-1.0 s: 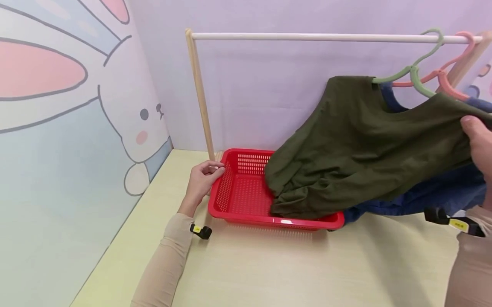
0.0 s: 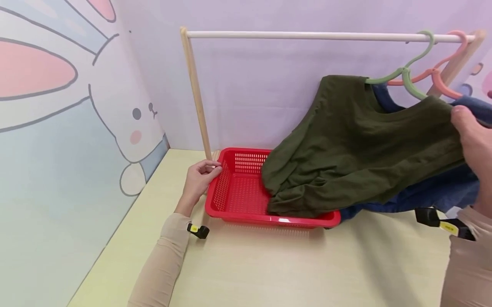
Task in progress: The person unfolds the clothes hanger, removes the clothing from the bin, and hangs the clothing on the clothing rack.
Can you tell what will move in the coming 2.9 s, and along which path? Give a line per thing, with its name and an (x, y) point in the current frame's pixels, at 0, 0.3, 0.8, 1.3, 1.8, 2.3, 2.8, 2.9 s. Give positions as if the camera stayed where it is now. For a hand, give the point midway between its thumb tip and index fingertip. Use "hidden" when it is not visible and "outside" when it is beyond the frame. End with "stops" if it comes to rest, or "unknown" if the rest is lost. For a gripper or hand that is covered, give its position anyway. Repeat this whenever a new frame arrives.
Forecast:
right hand: (475, 94) (409, 107) (331, 150) (323, 167) (324, 171) stops

